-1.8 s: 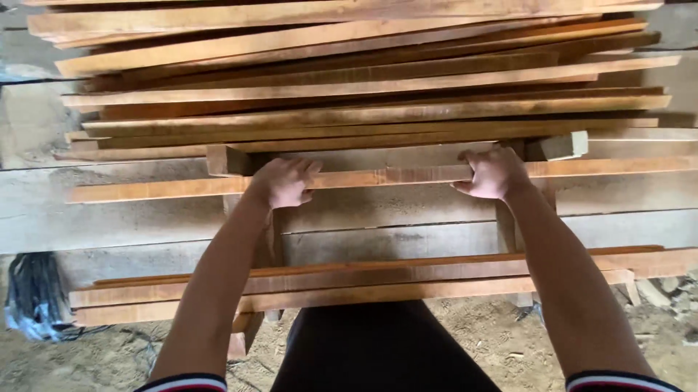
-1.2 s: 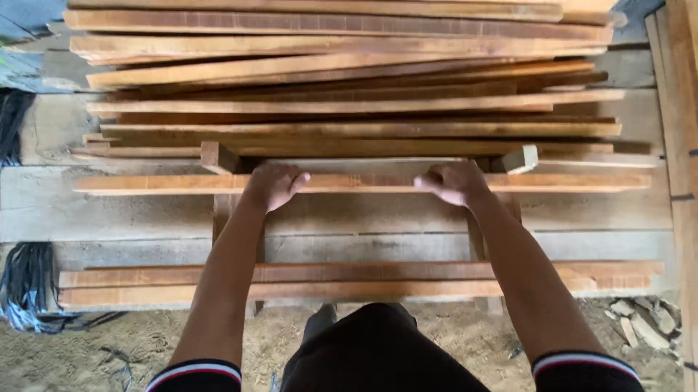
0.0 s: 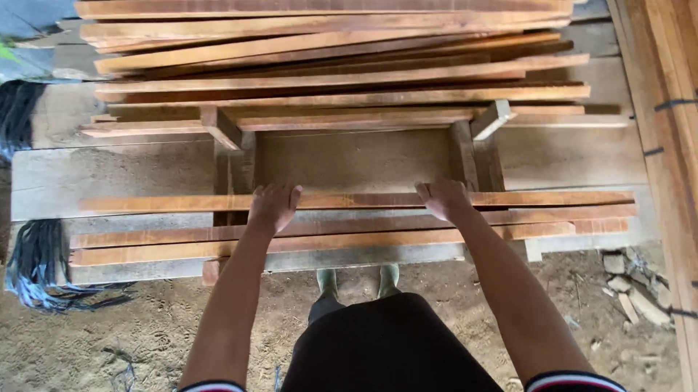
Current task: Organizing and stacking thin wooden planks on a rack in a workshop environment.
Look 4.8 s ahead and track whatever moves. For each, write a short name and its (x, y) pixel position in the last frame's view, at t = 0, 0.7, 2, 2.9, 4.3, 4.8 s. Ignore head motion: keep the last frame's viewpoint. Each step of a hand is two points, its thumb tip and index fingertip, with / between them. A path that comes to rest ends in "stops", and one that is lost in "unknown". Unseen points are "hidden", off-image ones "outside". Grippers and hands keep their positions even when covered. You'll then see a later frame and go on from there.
thin orange-brown wooden plank: (358, 200) (360, 200) (370, 207) (362, 206) (375, 201) (366, 202)
left hand: (300, 190)/(290, 199) (335, 203)/(323, 203) (432, 202)/(416, 201) (449, 198)/(440, 200) (308, 197)/(301, 202) (306, 204)/(298, 207)
right hand: (415, 183)/(433, 208) (385, 196)/(394, 197) (535, 203)/(541, 203) (531, 193)/(536, 198) (430, 187)/(441, 195) (430, 193)/(435, 195)

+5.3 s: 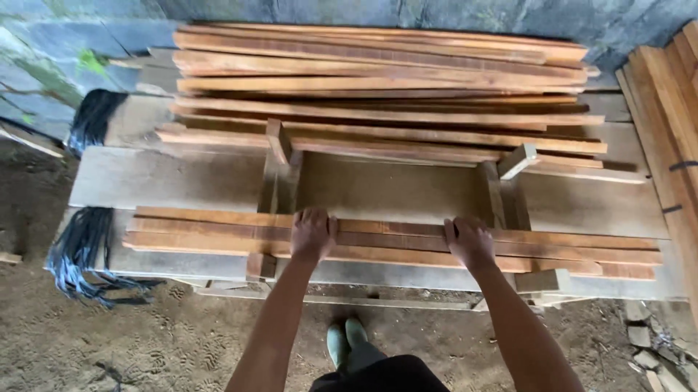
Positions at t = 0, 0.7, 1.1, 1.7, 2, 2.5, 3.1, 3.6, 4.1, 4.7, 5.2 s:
thin orange-brown wooden plank: (395, 229) (385, 213) (382, 219) (367, 199) (365, 202) (347, 214) (342, 214) (353, 209) (355, 212) (353, 217) (352, 212)
left hand: (333, 214)/(325, 213) (332, 213)/(324, 209) (294, 214)/(295, 210) (223, 195)/(216, 198) (221, 197)/(214, 198) (213, 194)/(209, 200) (205, 200)/(202, 206) (207, 198)/(203, 205) (211, 203)/(205, 206) (89, 189)/(133, 180) (122, 185)/(147, 173)
right hand: (446, 217)/(455, 224) (426, 222)/(433, 222) (312, 215)/(327, 219) (288, 199)/(307, 207) (288, 201)/(307, 209) (282, 203)/(299, 206) (285, 207)/(301, 216) (283, 206)/(300, 213) (281, 213)/(294, 206) (269, 216)/(288, 205) (264, 210)/(289, 207)

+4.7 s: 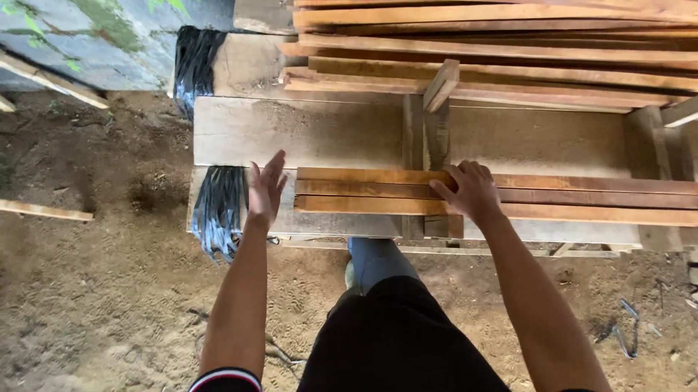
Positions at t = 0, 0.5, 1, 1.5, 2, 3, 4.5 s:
thin orange-brown wooden plank: (549, 183) (549, 177) (557, 175) (559, 177) (550, 159) (549, 173) (542, 184)
left hand: (249, 158)/(280, 146) (275, 153)/(292, 138) (307, 160)/(308, 154) (358, 183)/(348, 160) (358, 173)/(344, 146) (328, 200)/(310, 167) (317, 184)/(311, 164)
right hand: (434, 183)/(446, 170) (432, 176)/(446, 171) (435, 175)/(455, 163) (442, 168)/(456, 169) (446, 162)/(451, 152) (363, 201)/(361, 171) (363, 163)/(378, 166)

